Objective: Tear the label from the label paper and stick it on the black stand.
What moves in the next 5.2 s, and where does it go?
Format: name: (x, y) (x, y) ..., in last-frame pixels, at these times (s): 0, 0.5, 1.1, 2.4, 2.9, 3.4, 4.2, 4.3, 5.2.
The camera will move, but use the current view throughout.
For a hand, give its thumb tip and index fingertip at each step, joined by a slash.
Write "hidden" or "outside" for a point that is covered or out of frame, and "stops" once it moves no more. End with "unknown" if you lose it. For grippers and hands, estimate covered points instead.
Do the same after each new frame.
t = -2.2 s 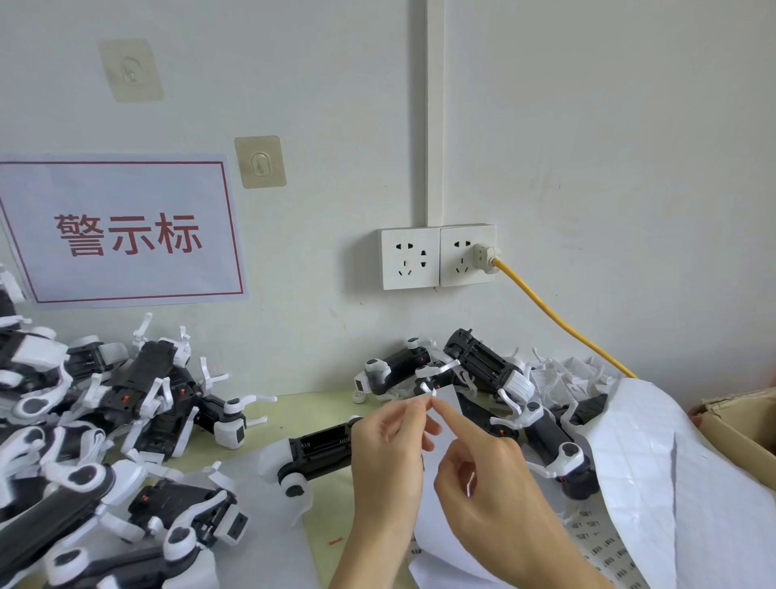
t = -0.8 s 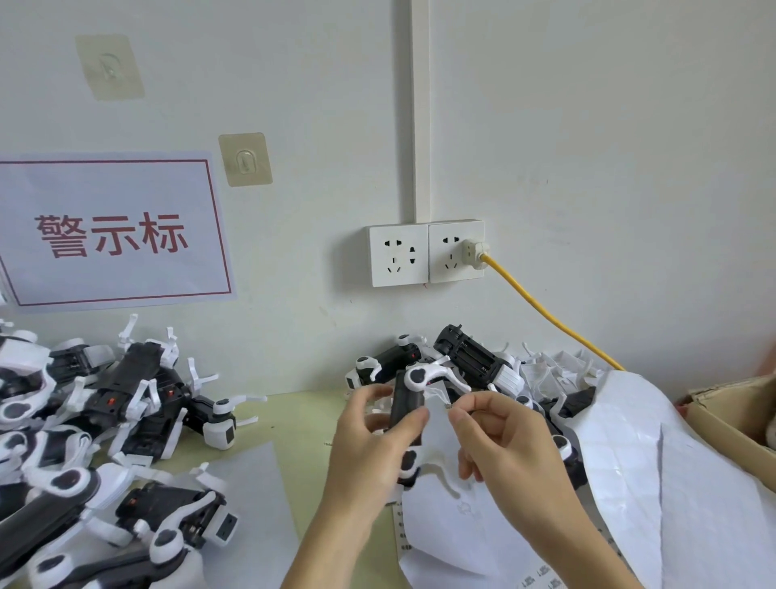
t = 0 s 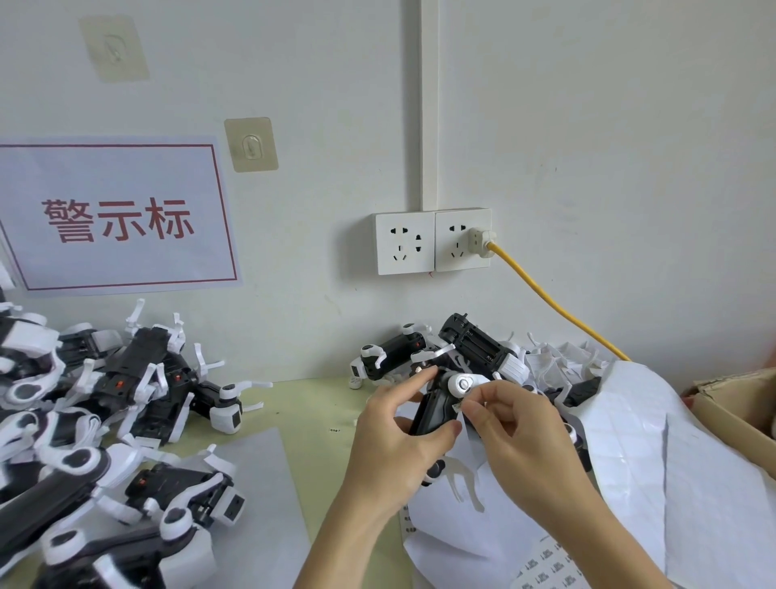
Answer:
black stand with white legs: (434, 417) (434, 417) (433, 416) (432, 412) (432, 411) (433, 410) (431, 410) (428, 408) (419, 406)
small white label: (458, 406) (455, 412) (454, 409) hidden hidden hidden hidden hidden (439, 391)
left hand: (457, 421)/(443, 362) (462, 427)/(445, 366) (462, 414)/(445, 366) (458, 413)/(444, 367) (460, 408)/(446, 362) (456, 406)/(444, 361) (460, 410)/(445, 362) (454, 404)/(438, 357) (447, 397)/(430, 349)
right hand: (463, 400)/(457, 414) (460, 407)/(459, 424) (461, 406)/(458, 422) (456, 413)/(454, 412) (457, 406)/(456, 407) (458, 405)/(455, 406) (453, 399)/(473, 407) (453, 399)/(466, 403) (470, 430)/(432, 391)

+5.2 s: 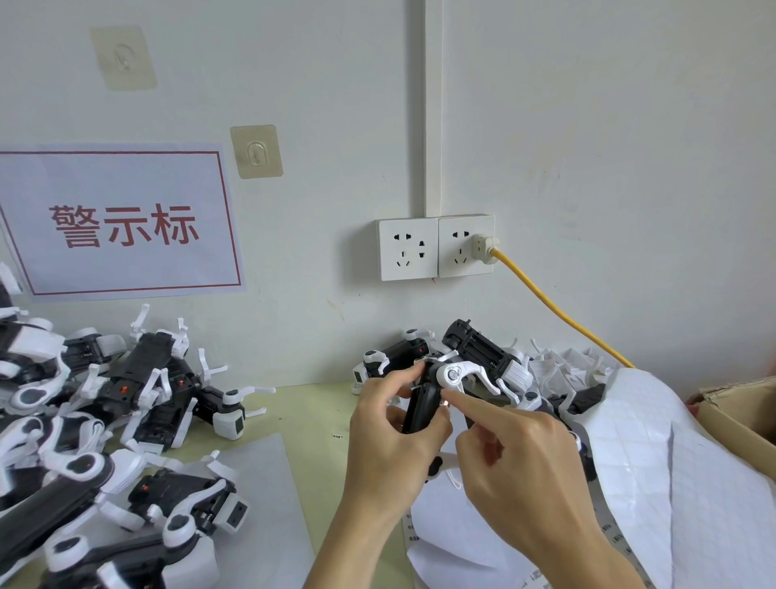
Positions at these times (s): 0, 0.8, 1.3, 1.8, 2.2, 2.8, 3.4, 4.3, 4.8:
black stand with white legs: (423, 413) (423, 410) (413, 410) (406, 407) (402, 404) (415, 389) (429, 385) (443, 392) (436, 388)
small white label: (443, 398) (438, 389) (424, 389) (410, 382) (413, 376) (418, 367) (452, 380) (467, 398) (453, 396)
left hand: (451, 404)/(434, 356) (440, 391)/(427, 356) (413, 372)/(406, 355) (407, 382)/(397, 355) (405, 372)/(412, 393) (437, 392)/(434, 358) (445, 413)/(434, 368) (388, 370)/(403, 374) (371, 371)/(406, 368)
right hand: (474, 438)/(436, 398) (474, 441)/(433, 397) (464, 447)/(409, 405) (441, 429)/(417, 425) (410, 441)/(407, 435) (436, 429)/(426, 416) (492, 386)/(509, 350) (498, 371)/(475, 371) (489, 384)/(483, 361)

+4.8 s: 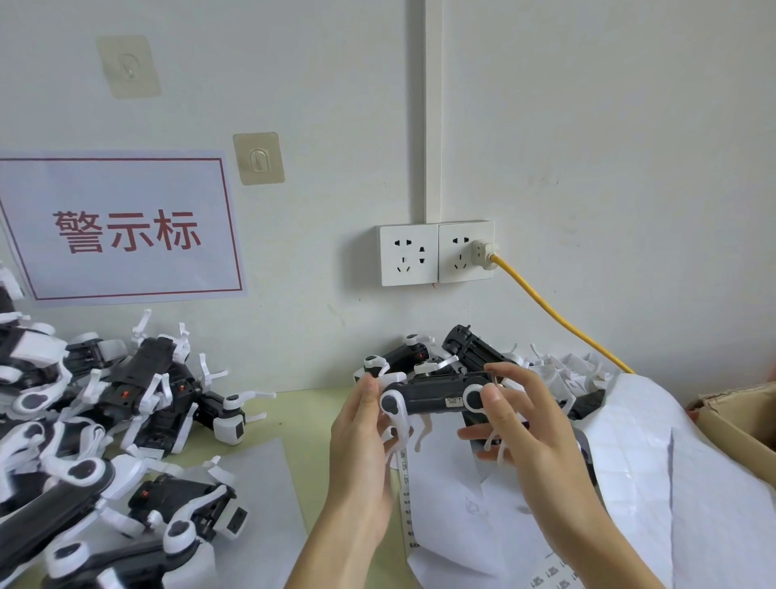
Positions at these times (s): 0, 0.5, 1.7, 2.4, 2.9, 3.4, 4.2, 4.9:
black stand with white legs: (436, 393) (448, 387) outside hidden hidden hidden hidden hidden
black stand with white legs: (211, 410) (211, 410) (211, 410) (211, 410) (236, 403) (261, 395) (318, 455) (322, 452)
white label sheet: (446, 479) (446, 479) (446, 479) (446, 479) (446, 479) (446, 479) (446, 479) (433, 440)
left hand: (372, 376)/(406, 373) (404, 382)/(402, 379) (417, 418)/(437, 420) (242, 425)/(229, 389) (219, 395)/(226, 390) (259, 387)/(288, 382) (307, 441)/(297, 456) (327, 427)/(311, 404)
right hand: (489, 390)/(483, 367) (493, 391)/(500, 366) outside/(738, 369) (560, 400)/(539, 388) (555, 401)/(534, 387) (553, 402)/(532, 386) (531, 421)/(505, 413) (446, 493)/(443, 512)

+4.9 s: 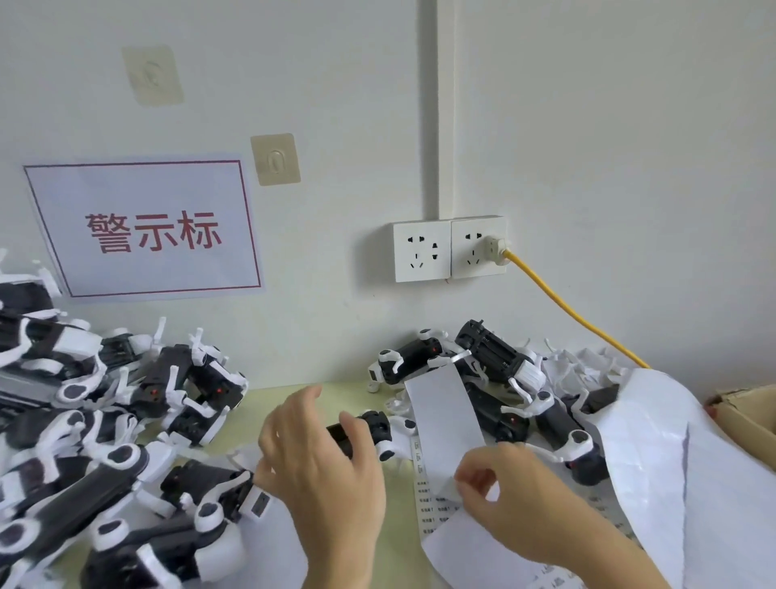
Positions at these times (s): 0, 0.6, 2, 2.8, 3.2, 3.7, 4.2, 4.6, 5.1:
white label sheet: (446, 432) (488, 400) (474, 446) (483, 423) (479, 420) (479, 419) (485, 449) (487, 450) (496, 486)
small white label: hidden hidden (441, 416) (446, 433) (445, 436) (445, 434) (447, 445) (447, 445) (417, 423)
left hand: (344, 418)/(328, 396) (423, 409)/(427, 456) (439, 426)/(456, 430) (441, 440)/(453, 434) (440, 438)/(447, 452) (443, 438)/(455, 440) (441, 444)/(450, 462) (441, 441)/(451, 456) (406, 419)/(417, 428)
right hand: (458, 483)/(455, 501) (526, 389)/(506, 395) (454, 435)/(450, 427) (457, 439)/(456, 449) (449, 436)/(460, 455) (457, 444)/(447, 450) (457, 447)/(450, 439) (463, 453)/(464, 452) (472, 437)/(460, 419)

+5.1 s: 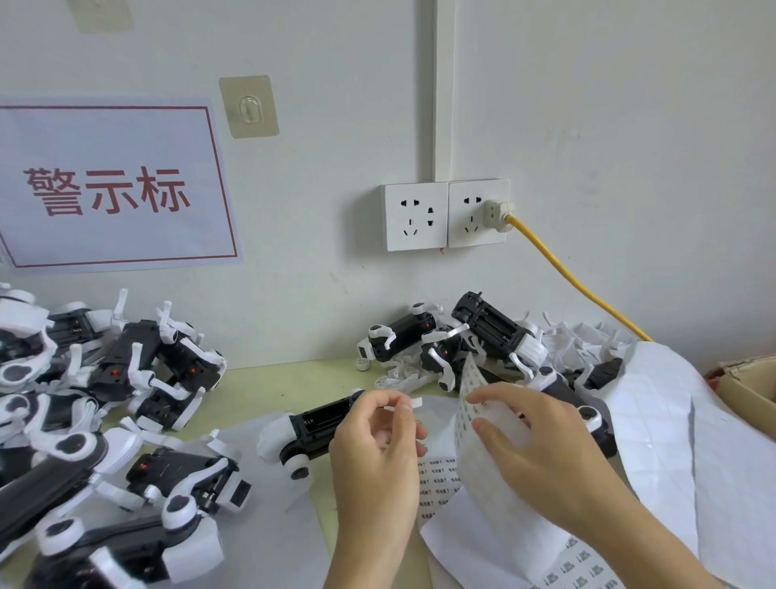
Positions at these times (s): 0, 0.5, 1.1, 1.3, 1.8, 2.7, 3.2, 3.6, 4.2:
black stand with white legs: (330, 425) (330, 425) (330, 425) (330, 425) (334, 420) (403, 418) (410, 418) (414, 420) (415, 423)
white label sheet: (503, 468) (568, 475) stops
small white label: (415, 402) (398, 396) (421, 378) (459, 389) (465, 390) (444, 400) (440, 403) (438, 402) (436, 408)
left hand: (403, 397)/(416, 407) (384, 395)/(396, 403) (405, 383)/(425, 371) (344, 401)/(358, 362) (347, 423)/(339, 380) (428, 411)/(401, 353) (431, 414)/(413, 347) (434, 423)/(423, 351) (442, 423)/(426, 352)
right hand: (474, 415)/(462, 397) (419, 448)/(390, 401) (437, 413)/(420, 380) (469, 398)/(460, 397) (466, 402)/(459, 409) (450, 396)/(441, 414) (449, 399)/(441, 415) (446, 401)/(439, 415) (446, 405)/(436, 412)

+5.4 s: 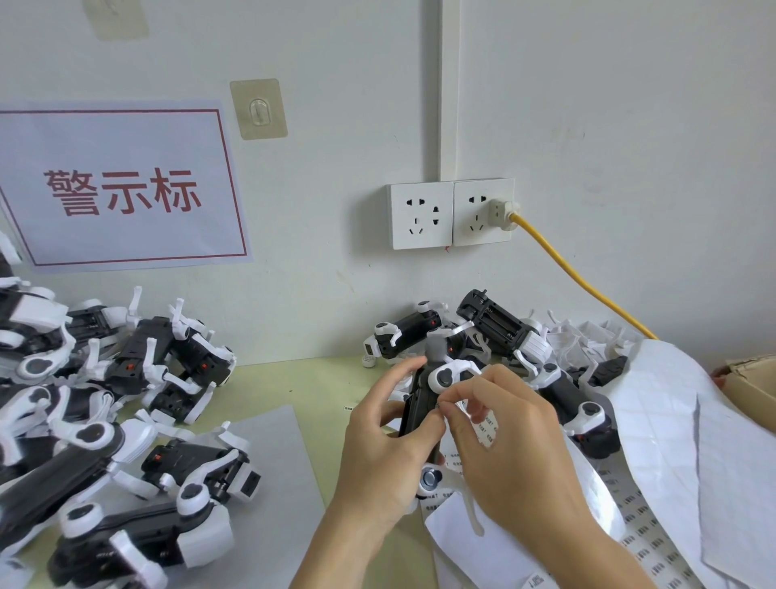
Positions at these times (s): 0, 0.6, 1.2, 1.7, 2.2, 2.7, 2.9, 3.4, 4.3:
black stand with white legs: (422, 417) (422, 417) (422, 416) (411, 411) (410, 413) (410, 409) (409, 411) (404, 406) (411, 407)
left hand: (442, 410)/(435, 355) (441, 410)/(436, 356) (445, 411)/(438, 358) (425, 396)/(408, 345) (431, 409)/(413, 342) (431, 393)/(408, 338) (439, 410)/(410, 336) (426, 409)/(405, 338) (428, 404)/(404, 343)
right hand: (445, 406)/(438, 408) (443, 411)/(438, 400) (443, 415)/(438, 403) (457, 439)/(414, 405) (469, 430)/(420, 401) (471, 436)/(430, 407) (475, 434)/(418, 406) (470, 441)/(412, 404) (470, 430)/(416, 367)

